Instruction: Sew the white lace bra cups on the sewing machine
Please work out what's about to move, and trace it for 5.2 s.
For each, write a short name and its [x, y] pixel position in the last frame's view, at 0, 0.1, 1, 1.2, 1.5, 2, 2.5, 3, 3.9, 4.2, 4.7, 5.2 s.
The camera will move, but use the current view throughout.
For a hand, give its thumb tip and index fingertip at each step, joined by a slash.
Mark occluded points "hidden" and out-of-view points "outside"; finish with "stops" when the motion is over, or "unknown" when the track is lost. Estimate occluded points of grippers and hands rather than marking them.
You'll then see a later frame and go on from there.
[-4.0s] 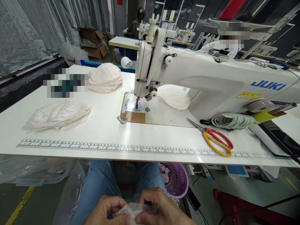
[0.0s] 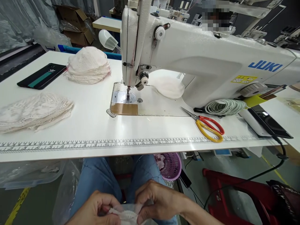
white lace bra cup: [128, 215] [129, 214] [114, 187] [119, 191] [118, 201] [123, 206] [124, 210] [123, 212] [117, 216] [121, 214] [118, 215] [121, 208]
right hand: outside outside [115, 190]/[116, 188] [118, 191]/[123, 191] [122, 196]/[128, 191] [129, 195]/[133, 190] [123, 218]/[128, 204] [132, 206]/[138, 196] [128, 207]/[136, 199] [126, 211]/[134, 202] [119, 224]/[124, 211] [117, 224]/[124, 207]

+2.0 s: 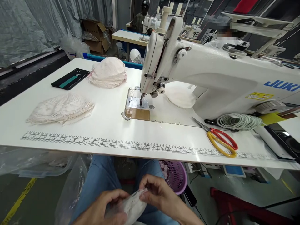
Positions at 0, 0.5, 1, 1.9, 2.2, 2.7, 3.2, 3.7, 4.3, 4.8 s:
white lace bra cup: [131, 207] [132, 212] [131, 214] [126, 217] [128, 216] [126, 217] [129, 209] [126, 211] [124, 215] [124, 217]
left hand: [124, 211]/[126, 198] [125, 207]/[121, 222] [125, 220]/outside outside outside outside [125, 223]/outside [124, 221]/outside outside [122, 224]/outside
right hand: [139, 197]/[141, 194] [133, 218]/[136, 207] [141, 209]/[145, 201] [137, 209]/[144, 204] [135, 213]/[141, 206] [128, 224]/[131, 213] [126, 224]/[131, 210] [129, 223]/[132, 211] outside/[127, 216] outside/[129, 220]

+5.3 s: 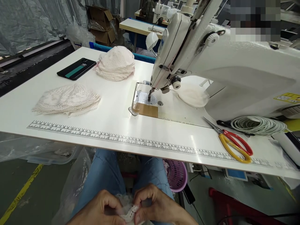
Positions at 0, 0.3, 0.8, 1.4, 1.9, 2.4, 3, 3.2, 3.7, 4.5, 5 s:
white lace bra cup: [129, 212] [132, 213] [133, 215] [133, 219] [132, 218] [134, 214] [136, 213] [136, 216] [135, 215] [133, 214] [132, 215]
left hand: [127, 223]/outside [128, 222]/outside outside outside outside outside outside outside outside outside outside
right hand: outside/[136, 219] [134, 222]/[139, 215] outside/[141, 213] outside/[137, 216] [143, 219]/[142, 211] [142, 215]/[142, 208] [142, 218]/[142, 210] outside/[141, 215] [143, 217]/[140, 209] outside/[137, 204] [143, 215]/[136, 195]

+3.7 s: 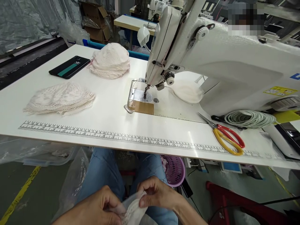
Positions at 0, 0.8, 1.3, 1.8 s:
right hand: [140, 211]/[138, 204] outside/[135, 199] [140, 209]/[133, 191] outside/[135, 197]

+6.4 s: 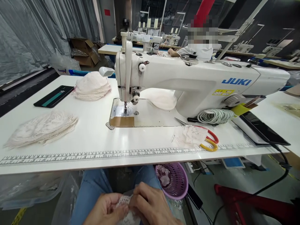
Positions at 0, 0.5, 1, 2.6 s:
white lace bra cup: [127, 209] [130, 208] [127, 220] [128, 203]
right hand: [130, 204]/[130, 210] [172, 178]/[168, 183] outside/[138, 219] [138, 206]/[131, 180]

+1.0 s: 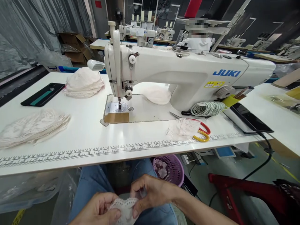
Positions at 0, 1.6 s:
white lace bra cup: [124, 211] [123, 193]
left hand: [122, 211]/[126, 213] [129, 199]/[119, 194]
right hand: outside/[135, 209] [133, 196]/[125, 172]

